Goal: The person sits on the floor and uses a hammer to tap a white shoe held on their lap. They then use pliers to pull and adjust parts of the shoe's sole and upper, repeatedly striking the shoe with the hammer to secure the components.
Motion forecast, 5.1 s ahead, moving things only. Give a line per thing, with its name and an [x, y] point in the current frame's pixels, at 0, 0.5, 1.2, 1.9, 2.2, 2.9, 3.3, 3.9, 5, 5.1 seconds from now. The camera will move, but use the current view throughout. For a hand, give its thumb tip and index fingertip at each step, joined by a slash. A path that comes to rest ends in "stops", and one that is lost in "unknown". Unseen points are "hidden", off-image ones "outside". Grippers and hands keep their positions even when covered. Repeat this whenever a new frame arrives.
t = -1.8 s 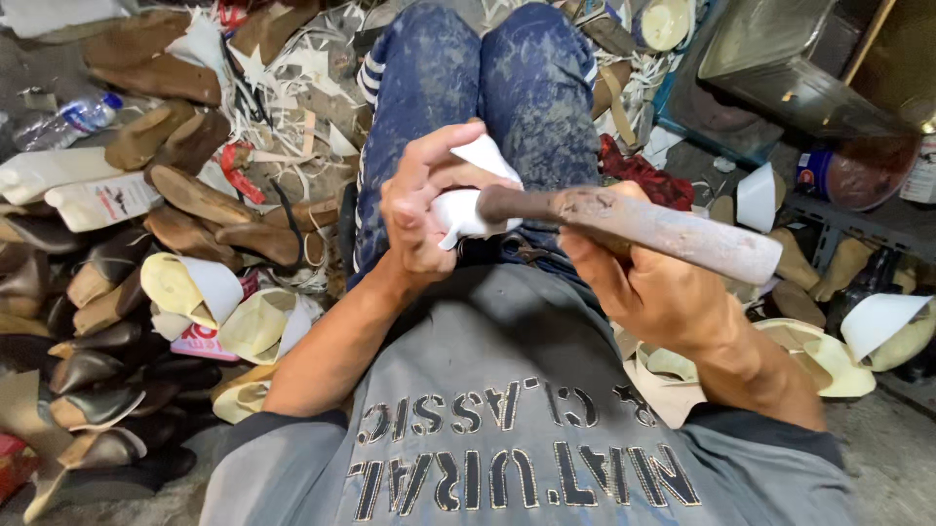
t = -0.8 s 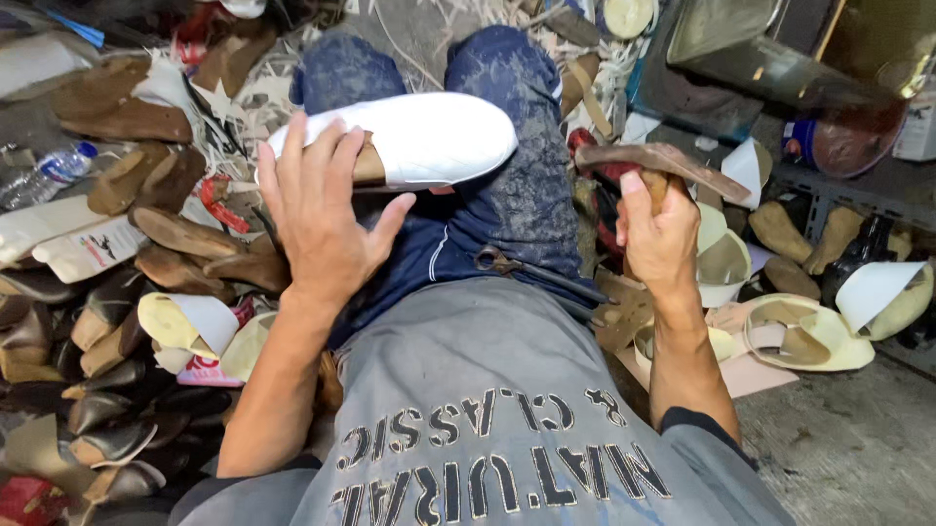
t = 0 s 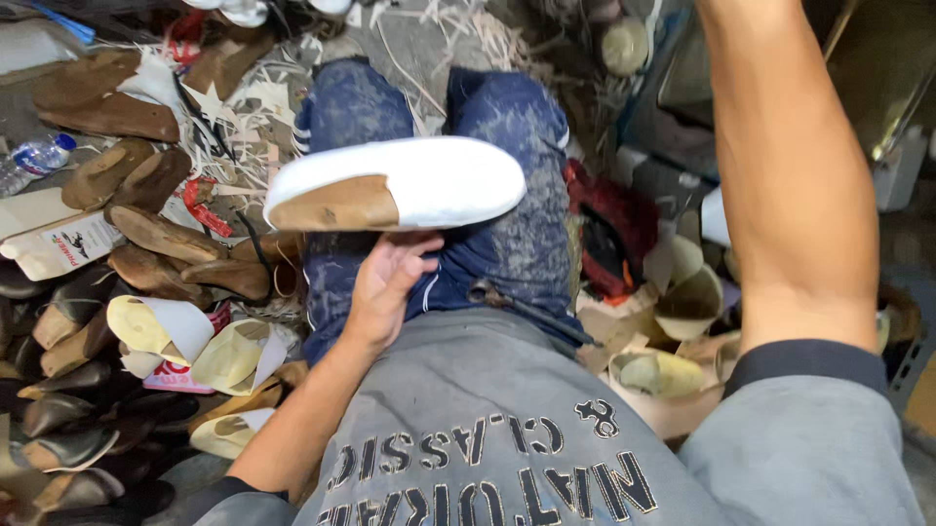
white shoe on wooden last: [395, 186] [363, 202] [411, 214] [445, 252] [450, 218] [440, 197] [463, 202] [453, 198] [431, 201] [434, 197]
dark metal pincer pliers: [524, 307] [524, 307] [524, 307] hidden hidden [555, 253] [513, 217] [537, 202] [550, 267] [533, 263]
left hand: [416, 256]/[420, 223] [283, 201]/[363, 144] [350, 192]/[436, 170] [415, 214]/[454, 208] [396, 223]/[463, 227] [426, 149]/[415, 145] [443, 180]/[442, 179] [451, 181]/[451, 182] [444, 192]/[420, 102] [448, 201]/[436, 117]

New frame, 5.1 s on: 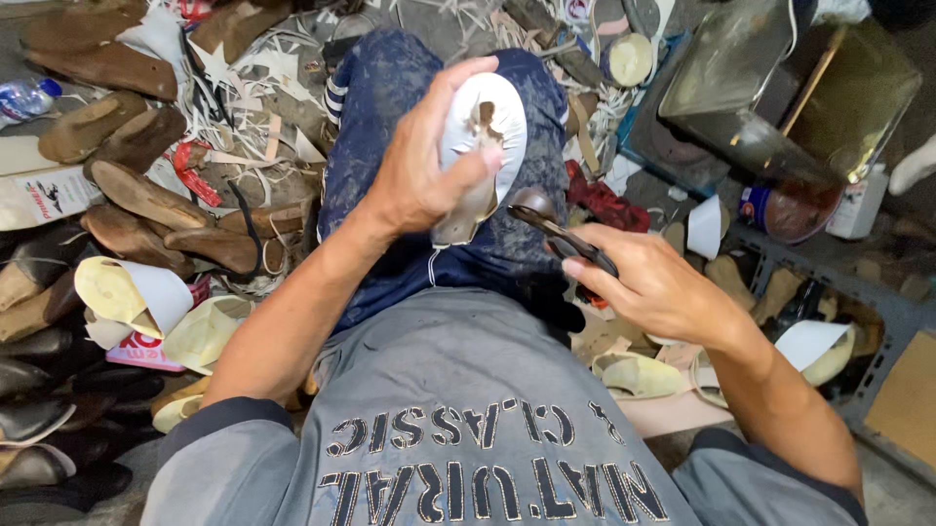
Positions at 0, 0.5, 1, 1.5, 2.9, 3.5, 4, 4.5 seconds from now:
white shoe on wooden last: [480, 149] [492, 162] [505, 183] [491, 189] [464, 208] [480, 191] [494, 182] [496, 175]
dark metal pincer pliers: [559, 234] [560, 188] [593, 228] [553, 248] [524, 334] [568, 292] [572, 275] [565, 262]
left hand: [498, 151]/[490, 68] [486, 188]/[510, 101] [494, 224]/[520, 144] [486, 223]/[510, 158] [476, 291]/[475, 237] [503, 243]/[527, 192] [497, 230]/[533, 175] [500, 223]/[539, 190]
right hand: [572, 265]/[571, 250] [575, 231]/[534, 215] [605, 265]/[584, 282] [559, 283]/[555, 292] [541, 326]/[537, 299] [572, 311]/[568, 289] [573, 315]/[558, 312] [565, 298]/[549, 280]

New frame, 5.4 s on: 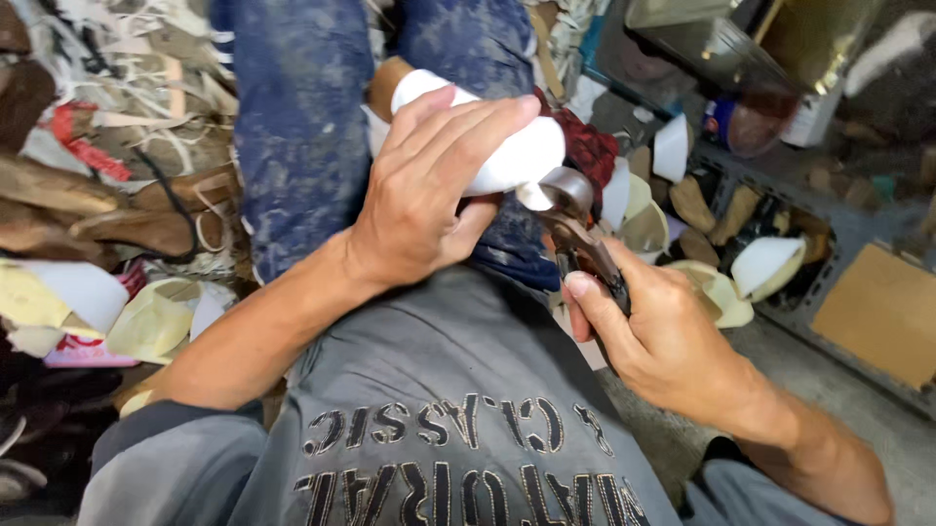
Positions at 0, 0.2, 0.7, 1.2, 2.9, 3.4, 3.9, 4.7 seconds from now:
white shoe on wooden last: [475, 134] [455, 126] [444, 114] [450, 164] [416, 178] [462, 138] [460, 113] [484, 118]
dark metal pincer pliers: [573, 234] [557, 229] [525, 212] [523, 259] [535, 229] stops
left hand: [482, 190]/[523, 117] [471, 189]/[508, 110] [439, 170]/[477, 83] [453, 223]/[495, 164] [449, 300]/[449, 250] [485, 137]/outside [476, 97]/outside [500, 101]/outside
right hand: [579, 282]/[577, 304] [565, 279]/[568, 308] [518, 240]/[520, 212] [528, 285]/[525, 269] [557, 129]/[556, 83] unknown

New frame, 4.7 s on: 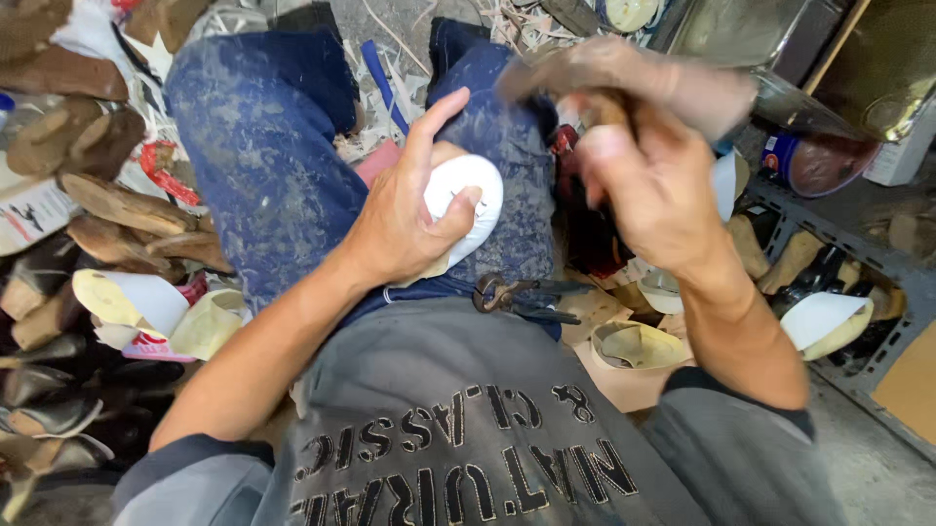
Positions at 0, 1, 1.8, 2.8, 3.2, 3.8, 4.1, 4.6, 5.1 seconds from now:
white shoe on wooden last: [459, 207] [444, 214] [433, 214] [434, 198] [443, 221] [461, 200] [460, 198] [453, 201] [449, 214]
hammer with wooden handle: [614, 95] [577, 241] [474, 295] stops
small nail: hidden hidden hidden hidden hidden [485, 183] [470, 186] [462, 179] hidden
left hand: [473, 194]/[461, 97] [457, 184]/[458, 88] [445, 176]/[455, 96] [442, 176]/[455, 94] [450, 193]/[459, 115] [468, 197]/[467, 103] [469, 197]/[463, 102] [465, 191]/[459, 98] [457, 191]/[457, 100]
right hand: [595, 131]/[578, 140] [545, 265]/[545, 282] outside unknown

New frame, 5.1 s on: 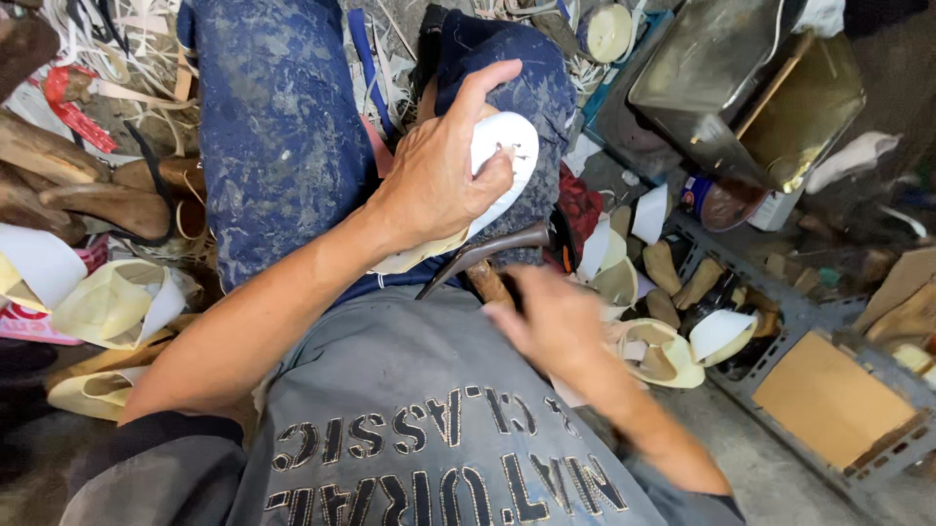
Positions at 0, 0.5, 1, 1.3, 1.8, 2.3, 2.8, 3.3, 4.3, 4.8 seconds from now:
white shoe on wooden last: [483, 183] [485, 189] [478, 188] [478, 191] [476, 190] [476, 184] [466, 191] [467, 189] [411, 156] [377, 147]
hammer with wooden handle: [486, 270] [638, 181] [601, 139] [604, 125] [573, 141] [643, 253] [590, 199] [571, 204] hidden hidden
left hand: [495, 160]/[512, 69] [507, 170]/[524, 81] [506, 168]/[512, 81] [505, 167]/[515, 82] [507, 165]/[505, 91] [505, 165]/[516, 71] [505, 173]/[512, 68] [503, 193]/[516, 72] [446, 265]/[447, 249] [342, 188]/[416, 86]
right hand: [489, 297]/[512, 269] [568, 192]/[579, 203] [534, 153]/[546, 150] [537, 149]/[558, 143] [525, 151]/[533, 151] [633, 236]/[594, 234] [562, 225]/[562, 198] [559, 233]/[565, 198] [800, 24]/[822, 9] unknown

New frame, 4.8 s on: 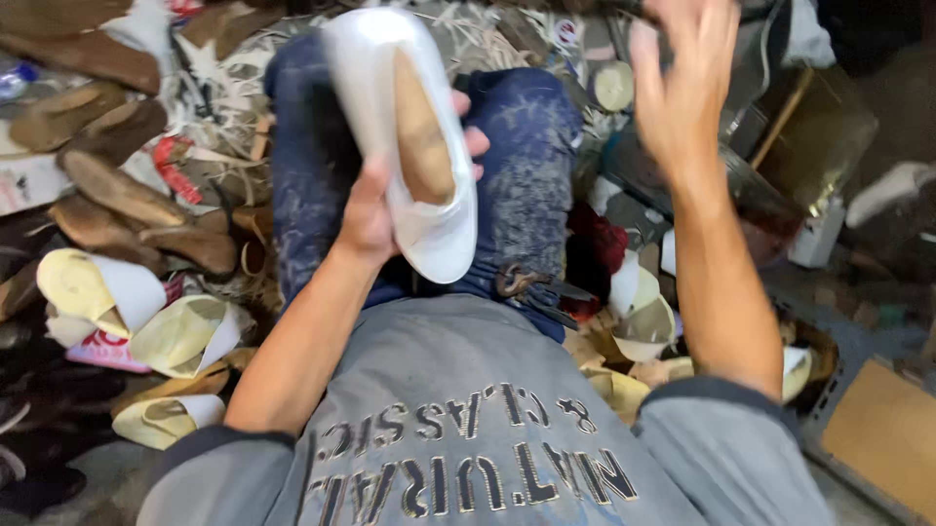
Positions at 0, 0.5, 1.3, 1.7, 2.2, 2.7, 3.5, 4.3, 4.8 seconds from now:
white shoe on wooden last: [409, 149] [434, 160] [434, 171] [455, 185] [456, 154] [494, 160] [511, 173] [521, 180] [522, 173]
dark metal pincer pliers: [538, 291] [541, 291] [554, 262] [570, 278] [553, 230] [556, 190] [591, 206] [583, 214] [579, 215]
left hand: [382, 174]/[441, 110] [387, 134]/[465, 122] [385, 135]/[462, 125] [397, 180]/[475, 194] [472, 125]/[444, 59] [485, 160]/[498, 106] [509, 185]/[526, 127] [517, 186]/[536, 143] [518, 180]/[534, 141]

